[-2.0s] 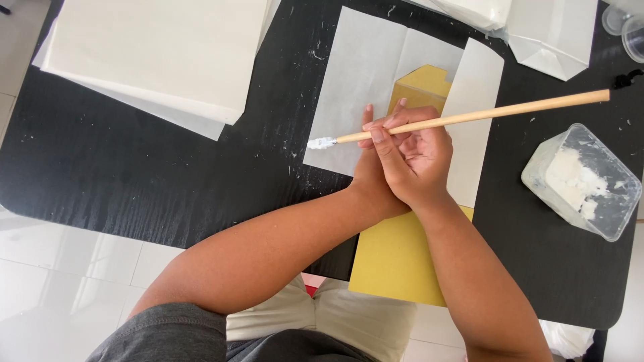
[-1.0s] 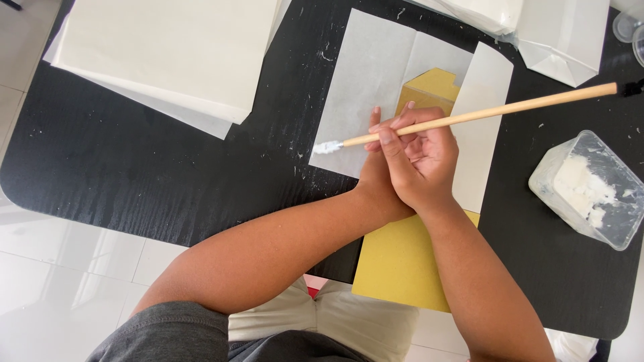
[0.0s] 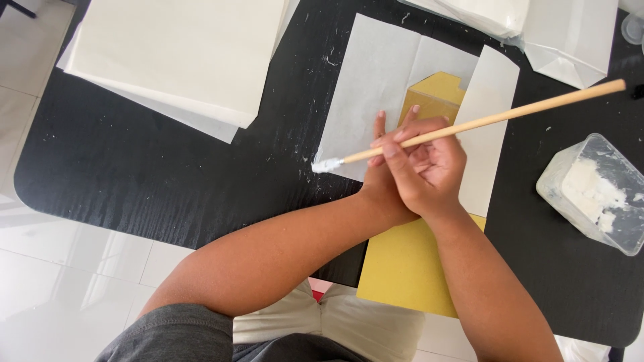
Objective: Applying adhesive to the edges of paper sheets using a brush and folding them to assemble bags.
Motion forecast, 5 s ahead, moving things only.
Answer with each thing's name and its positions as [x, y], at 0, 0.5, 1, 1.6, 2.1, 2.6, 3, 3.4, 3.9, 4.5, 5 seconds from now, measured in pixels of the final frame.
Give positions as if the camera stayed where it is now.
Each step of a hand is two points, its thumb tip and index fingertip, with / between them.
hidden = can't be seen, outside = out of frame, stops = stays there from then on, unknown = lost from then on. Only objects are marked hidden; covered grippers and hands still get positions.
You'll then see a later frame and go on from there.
long wooden glue brush: [468, 126] [479, 121] [468, 133] [474, 131] [473, 129] [462, 129] [478, 112] [478, 62] [452, 46] [434, 60] [435, 57]
left hand: [380, 151]/[384, 153] [439, 177]/[438, 139] [391, 152]/[417, 127] [427, 176]/[425, 146] [425, 178]/[422, 150] [415, 175]/[423, 139] [446, 193]/[430, 151] [448, 195]/[444, 143] [443, 193]/[445, 141] [441, 186]/[458, 140] [440, 186]/[457, 140]
right hand: [393, 133]/[406, 131] [401, 130]/[417, 121] [395, 136]/[408, 121] [398, 132]/[412, 118] [399, 132]/[412, 118] [397, 134]/[407, 122] [426, 118]/[439, 102] [404, 59]/[424, 54] [400, 64]/[416, 58] [383, 88]/[400, 72] [382, 85]/[400, 71]

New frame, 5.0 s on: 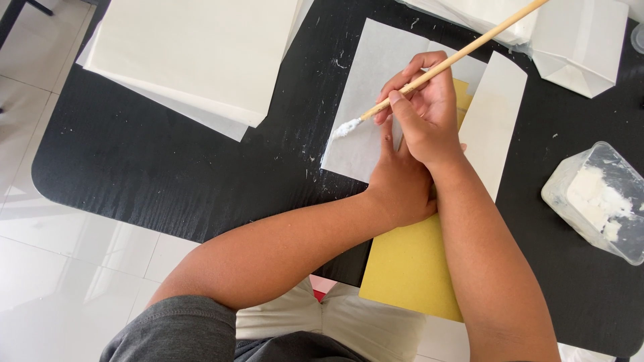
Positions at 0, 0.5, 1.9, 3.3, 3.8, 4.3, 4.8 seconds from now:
long wooden glue brush: [444, 64] [474, 54] [453, 61] [460, 57] [459, 57] [454, 56] [483, 49]
right hand: [392, 89]/[409, 77] [400, 76]/[419, 68] [399, 80]/[416, 71] [408, 70]/[426, 57] [412, 70]/[427, 56] [411, 69]/[425, 56] [417, 60]/[433, 52]

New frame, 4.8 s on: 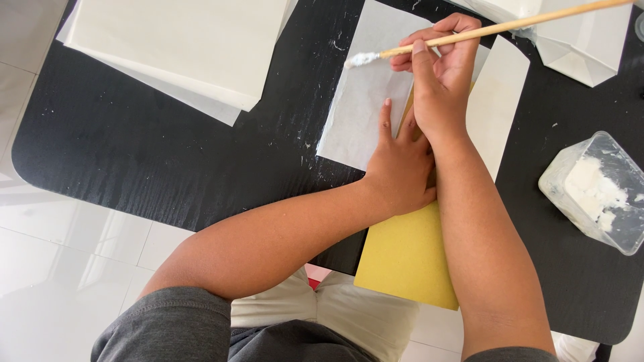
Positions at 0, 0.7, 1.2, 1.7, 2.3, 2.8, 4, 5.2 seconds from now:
long wooden glue brush: [488, 30] [437, 52] [458, 22] outside outside outside outside outside
left hand: [441, 183]/[451, 130] [444, 177]/[463, 134] [456, 190]/[458, 132] [447, 187]/[457, 130] stops
right hand: [419, 42]/[435, 33] [385, 76]/[402, 60] [420, 29]/[440, 19] outside outside outside [414, 15]/outside outside

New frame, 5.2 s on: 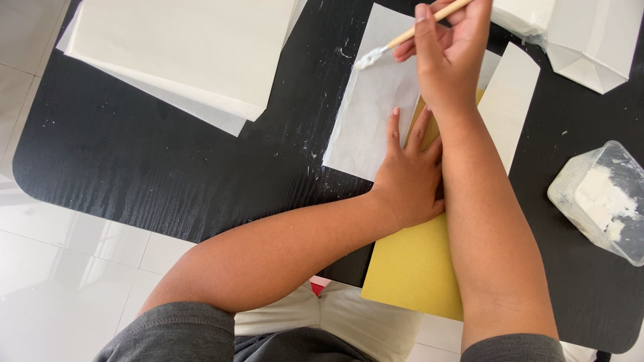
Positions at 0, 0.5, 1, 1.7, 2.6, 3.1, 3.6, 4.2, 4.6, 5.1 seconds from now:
long wooden glue brush: [457, 5] [474, 3] [474, 1] outside outside [456, 52] [450, 54] [446, 57] [444, 59] [449, 54]
right hand: [423, 10]/[438, 6] [436, 6]/outside [436, 2]/outside outside outside [430, 49]/[425, 39] [422, 55]/[418, 44] [420, 60]/[415, 50] [422, 61]/[417, 52] [425, 55]/[420, 47]

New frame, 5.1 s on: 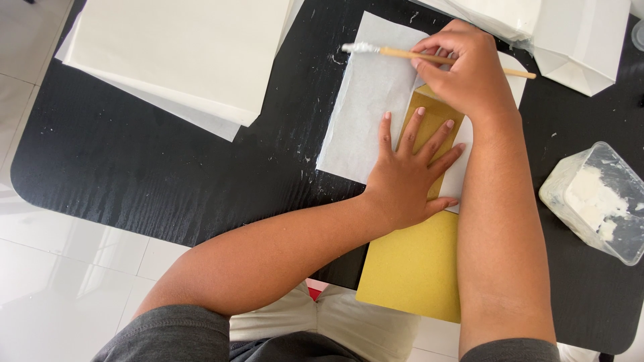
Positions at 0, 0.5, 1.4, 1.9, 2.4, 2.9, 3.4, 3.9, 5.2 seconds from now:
long wooden glue brush: [439, 59] [448, 54] [480, 38] [475, 1] [457, 0] [466, 2] [495, 3] [493, 5] [493, 24]
right hand: [416, 61]/[411, 53] [423, 53]/[418, 47] [501, 21]/[473, 5] [453, 1]/[429, 12] [428, 2]/[417, 11] [426, 7]/[419, 7] [430, 4]/[421, 6] [441, 7]/[442, 5] [428, 20]/[436, 5]

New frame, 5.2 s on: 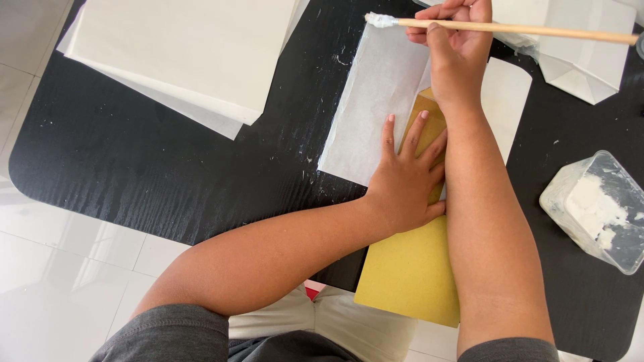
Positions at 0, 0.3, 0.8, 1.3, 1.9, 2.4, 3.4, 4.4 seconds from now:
long wooden glue brush: [500, 28] [501, 30] [514, 15] [471, 25] [438, 53] [434, 55] [452, 19] outside
right hand: [434, 22]/[443, 7] [436, 21]/[448, 15] [458, 3]/[437, 7] outside [427, 50]/[415, 41] [420, 47]/[412, 39] [438, 19]/[437, 5] outside

